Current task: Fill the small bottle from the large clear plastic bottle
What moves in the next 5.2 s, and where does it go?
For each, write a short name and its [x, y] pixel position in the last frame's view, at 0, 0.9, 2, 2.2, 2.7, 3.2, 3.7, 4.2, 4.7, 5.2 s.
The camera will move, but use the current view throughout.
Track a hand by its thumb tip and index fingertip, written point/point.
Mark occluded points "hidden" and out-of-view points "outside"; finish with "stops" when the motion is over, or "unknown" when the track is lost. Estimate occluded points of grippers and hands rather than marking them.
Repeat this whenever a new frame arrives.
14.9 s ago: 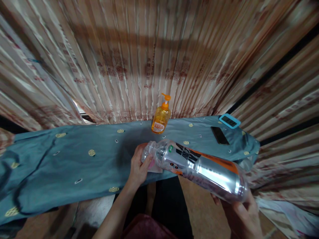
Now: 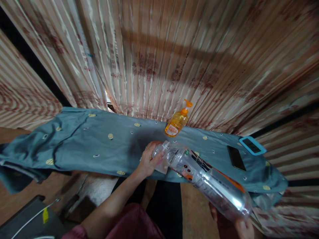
large clear plastic bottle with silver label: [205, 179] [198, 174] [206, 174] [208, 174] [210, 176] [212, 178] [214, 180] [216, 181] stops
right hand: [236, 212]/[227, 193] [223, 203]/[215, 191] [238, 205]/[228, 186] [239, 205]/[229, 187] [243, 208]/[233, 187] [250, 216]/[240, 189] [251, 217]/[247, 192] [251, 220]/[251, 192] [254, 223]/[253, 194] [253, 224]/[253, 195]

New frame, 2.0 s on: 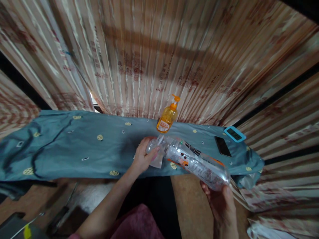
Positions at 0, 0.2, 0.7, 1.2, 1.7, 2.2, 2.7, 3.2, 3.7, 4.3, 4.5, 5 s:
large clear plastic bottle with silver label: [196, 162] [198, 161] [200, 162] [201, 164] [203, 165] stops
right hand: [224, 183]/[216, 169] [225, 183]/[217, 170] [228, 184]/[220, 169] [233, 189]/[225, 169] [234, 190]/[230, 171] [234, 192]/[233, 170] stops

